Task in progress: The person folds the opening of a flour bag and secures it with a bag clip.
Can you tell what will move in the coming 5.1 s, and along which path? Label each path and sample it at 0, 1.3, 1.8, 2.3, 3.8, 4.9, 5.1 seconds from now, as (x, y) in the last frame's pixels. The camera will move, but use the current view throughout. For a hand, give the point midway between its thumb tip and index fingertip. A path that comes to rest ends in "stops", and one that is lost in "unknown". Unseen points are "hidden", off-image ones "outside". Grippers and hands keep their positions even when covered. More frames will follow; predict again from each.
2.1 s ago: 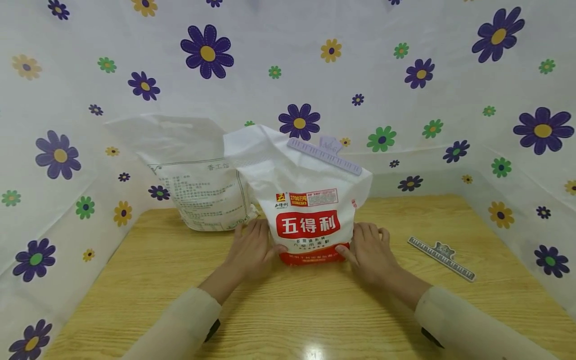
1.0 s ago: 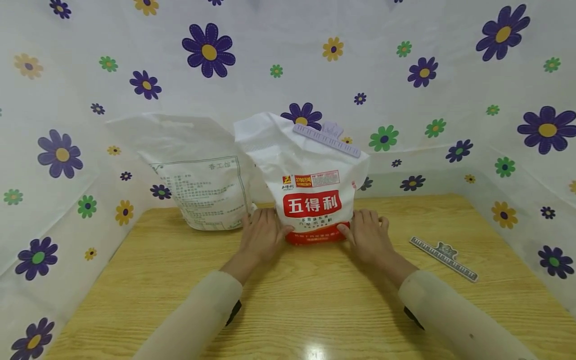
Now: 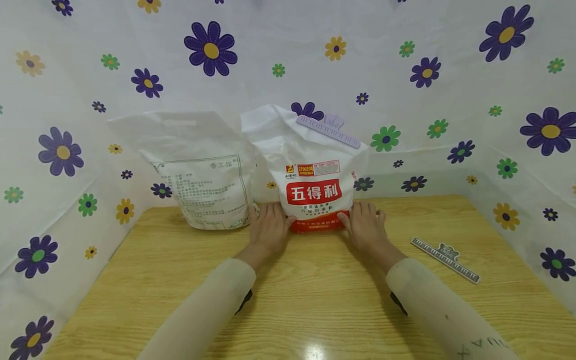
left hand: (279, 207) (279, 209) (273, 203) (259, 197) (188, 126) (191, 115) (190, 115)
right hand: (333, 209) (333, 205) (334, 204) (327, 210) (295, 218) (261, 214) (256, 213)

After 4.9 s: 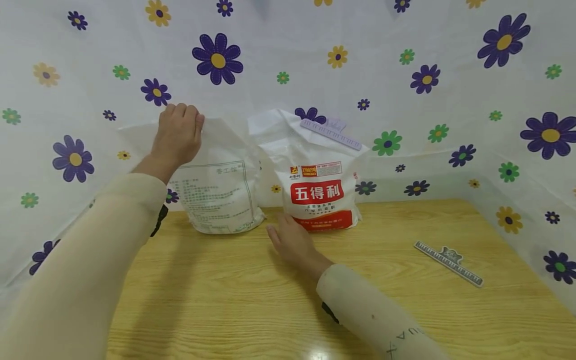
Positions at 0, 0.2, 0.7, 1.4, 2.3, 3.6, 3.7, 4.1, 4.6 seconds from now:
white flour bag with green text: (209, 178) (209, 178) (211, 179) (208, 185) (210, 188) (221, 194) (222, 194) (228, 196) (237, 199)
right hand: (265, 218) (261, 217) (257, 219) (250, 223) (251, 224) (260, 232) (261, 232) (267, 235) (274, 238)

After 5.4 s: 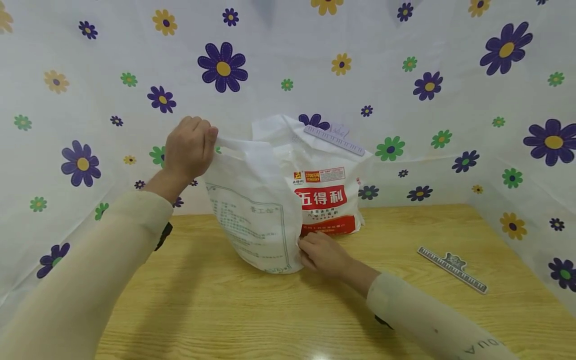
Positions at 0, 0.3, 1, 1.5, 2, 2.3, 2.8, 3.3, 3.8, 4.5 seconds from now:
white flour bag with green text: (254, 208) (263, 210) (279, 213) (296, 213) (316, 212) (327, 212) (330, 212) (329, 212) (328, 213) (327, 217)
left hand: (209, 137) (214, 141) (230, 144) (248, 147) (270, 151) (281, 153) (290, 151) (290, 152) (290, 153) (293, 156)
right hand: (290, 248) (297, 250) (316, 252) (333, 250) (347, 245) (357, 244) (367, 227) (372, 197) (371, 196) (366, 206)

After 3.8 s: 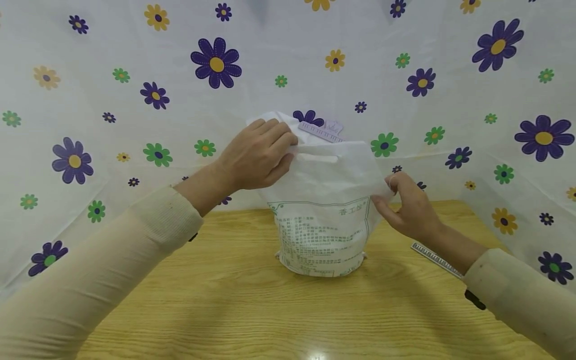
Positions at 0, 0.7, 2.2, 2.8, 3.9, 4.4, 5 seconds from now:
left hand: (284, 150) (286, 153) (309, 173) stops
right hand: (365, 192) (360, 202) (340, 193) (348, 195) (384, 200) (405, 210) (422, 230)

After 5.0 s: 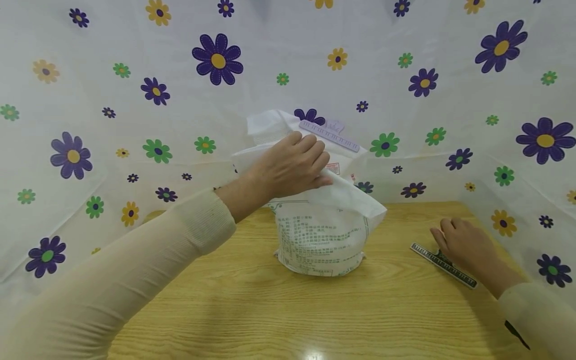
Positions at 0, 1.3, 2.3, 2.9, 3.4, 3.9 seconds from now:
gray bag clip: (443, 265) (438, 253) (419, 205) (413, 203) (392, 206) (371, 197)
right hand: (421, 231) (414, 235) (403, 197) (392, 194) (373, 196) (356, 187)

